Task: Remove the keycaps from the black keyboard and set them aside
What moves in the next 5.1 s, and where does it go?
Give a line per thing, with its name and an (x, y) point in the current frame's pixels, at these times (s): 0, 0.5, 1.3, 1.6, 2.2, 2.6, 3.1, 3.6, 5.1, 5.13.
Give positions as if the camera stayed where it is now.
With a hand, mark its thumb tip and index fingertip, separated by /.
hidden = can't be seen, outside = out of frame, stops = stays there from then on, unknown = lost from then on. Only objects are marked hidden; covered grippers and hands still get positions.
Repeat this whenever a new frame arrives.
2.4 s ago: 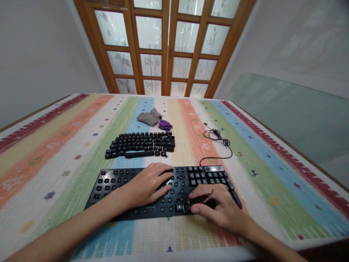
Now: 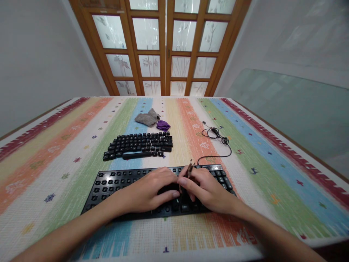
wire keycap puller: (187, 177) (193, 173) (194, 172) (196, 171) (196, 179) (195, 180) (192, 178) (189, 183) (200, 201) (200, 205)
black keycap: (175, 205) (177, 186) (174, 176) (166, 158) (167, 154) stops
left hand: (178, 195)/(184, 188) (182, 195)/(184, 180) (175, 178)/(171, 178) (166, 162)/(164, 160) (168, 157)/(165, 154) (166, 156)/(162, 155) (164, 156)/(164, 154) (169, 175)/(166, 177) (168, 178)/(169, 179) (168, 178)/(169, 179)
right hand: (178, 179)/(180, 189) (189, 173)/(185, 181) (188, 174)/(184, 175) (189, 169)/(188, 174) (190, 170)/(192, 180) (190, 170)/(192, 181) (188, 176)/(186, 177) (191, 189)/(180, 190) (187, 209)/(188, 211) (186, 213)/(186, 213)

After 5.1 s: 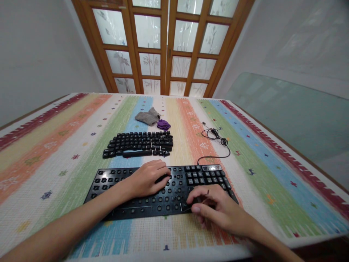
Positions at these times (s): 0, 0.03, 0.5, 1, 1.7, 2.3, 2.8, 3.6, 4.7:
wire keycap puller: (201, 199) (201, 204) (190, 179) (192, 167) (192, 171) (193, 170) (193, 169) (195, 167) (198, 167)
black keycap: (185, 207) (185, 207) (185, 207) (178, 182) (176, 175) (175, 173) (174, 173) (169, 161) (174, 155)
left hand: (169, 177)/(170, 178) (169, 177)/(170, 178) (169, 178)/(169, 178) (169, 178)/(170, 178) (178, 183)/(178, 177) (177, 178)/(173, 175) (175, 176)/(173, 175) (170, 164)/(169, 162) (174, 157)/(170, 156)
right hand: (189, 208)/(189, 209) (187, 211)/(187, 212) (182, 181)/(185, 193) (188, 164)/(186, 173) (187, 172)/(180, 174) (189, 169)/(183, 173) (188, 168)/(184, 173) (192, 165)/(187, 170) (194, 166)/(188, 171)

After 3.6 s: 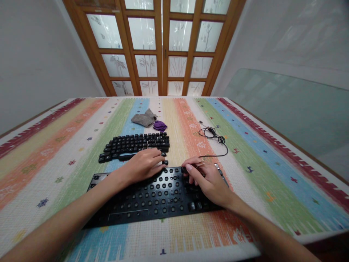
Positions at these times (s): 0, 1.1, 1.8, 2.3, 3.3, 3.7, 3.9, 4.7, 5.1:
wire keycap puller: (190, 168) (193, 168) (194, 167) (196, 165) (196, 166) (202, 159) (201, 159) (191, 156) (195, 156)
black keycap: (165, 162) (170, 156) (169, 154) stops
left hand: (166, 165)/(165, 164) (171, 158)/(167, 157) (168, 157)/(166, 155) (168, 157)/(168, 153) (168, 156)/(166, 154) (169, 169)/(167, 168) (172, 182)/(175, 170) (169, 180)/(173, 171) (175, 177)/(176, 173)
right hand: (187, 166)/(183, 172) (189, 167)/(184, 172) (189, 167)/(185, 171) (192, 164)/(186, 168) (193, 164)/(188, 168) (198, 158)/(198, 167) (196, 156)/(196, 166) (185, 161)/(184, 166) (188, 159)/(187, 165)

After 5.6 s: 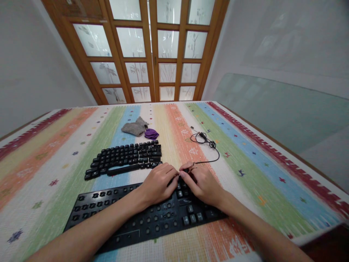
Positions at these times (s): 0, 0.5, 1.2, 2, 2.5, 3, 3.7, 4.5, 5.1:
wire keycap puller: (189, 169) (188, 165) (180, 159) (188, 158) (191, 159) (188, 165) (194, 163) (194, 165) (192, 167)
black keycap: hidden hidden (177, 178) (178, 174) (168, 155) (173, 147) stops
left hand: (178, 178)/(178, 179) (175, 180)/(178, 179) (173, 181)/(174, 178) (178, 176)/(176, 177) (168, 157)/(166, 158) (173, 149)/(169, 149) (169, 150)/(166, 150) (168, 147)/(165, 147) (168, 147)/(167, 145)
right hand: (182, 173)/(180, 175) (180, 168)/(179, 173) (175, 163)/(175, 170) (186, 153)/(182, 161) (187, 158)/(185, 165) (183, 168)/(182, 175) (189, 165)/(189, 171) (189, 170)/(190, 176) (185, 172)/(186, 177)

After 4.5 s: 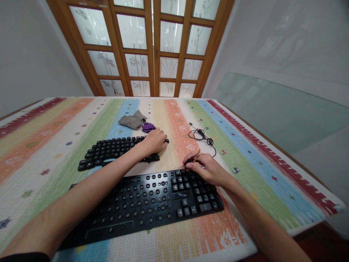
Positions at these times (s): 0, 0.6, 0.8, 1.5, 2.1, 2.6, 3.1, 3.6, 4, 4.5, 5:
wire keycap puller: (190, 160) (189, 161) (188, 157) (194, 151) (194, 152) (196, 153) (197, 156) (195, 157) (195, 157) (189, 165) (189, 150)
black keycap: (178, 172) (180, 170) (180, 169) (182, 165) (178, 156) (172, 138) stops
left hand: (166, 142)/(162, 142) (166, 142)/(165, 139) (167, 142)/(167, 142) (185, 176)/(189, 160) (179, 158)/(180, 157) (172, 142)/(174, 140) (168, 141)/(171, 141) (168, 141)/(171, 138) (169, 141)/(172, 136) (178, 162)/(181, 163) (177, 167)/(182, 170)
right hand: (185, 165)/(186, 171) (181, 166)/(182, 171) (182, 161)/(181, 166) (193, 148)/(187, 154) (192, 149)/(188, 155) (191, 153)/(190, 160) (192, 159)/(190, 163) (190, 162)/(188, 165) (190, 163)/(188, 167) (183, 172)/(182, 170) (181, 156)/(183, 161)

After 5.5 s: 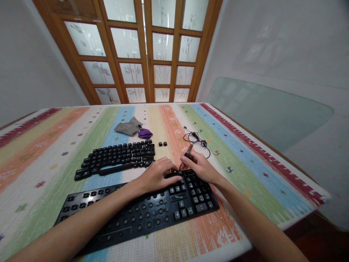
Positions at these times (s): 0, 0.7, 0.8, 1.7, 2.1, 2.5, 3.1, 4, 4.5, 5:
wire keycap puller: (187, 154) (190, 154) (190, 154) (188, 155) (189, 156) (188, 157) (185, 160) (184, 161) (185, 161) (187, 166)
black keycap: (179, 172) (177, 168) (175, 167) (171, 160) (169, 156) (166, 138) (167, 141) stops
left hand: (180, 178)/(178, 174) (177, 172)/(175, 171) (176, 170)/(174, 169) (175, 165)/(174, 161) (171, 161)/(170, 157) (167, 142)/(168, 141) (170, 145)/(169, 144) (160, 147)/(161, 143) (163, 144)/(164, 140) (167, 145)/(167, 145)
right hand: (181, 157)/(182, 162) (184, 156)/(185, 161) (185, 155)/(185, 160) (187, 153)/(184, 156) (186, 155)/(184, 158) (181, 160)/(180, 161) (178, 163)/(178, 166) (177, 165)/(177, 167) (177, 164)/(177, 167) (177, 173)/(178, 175)

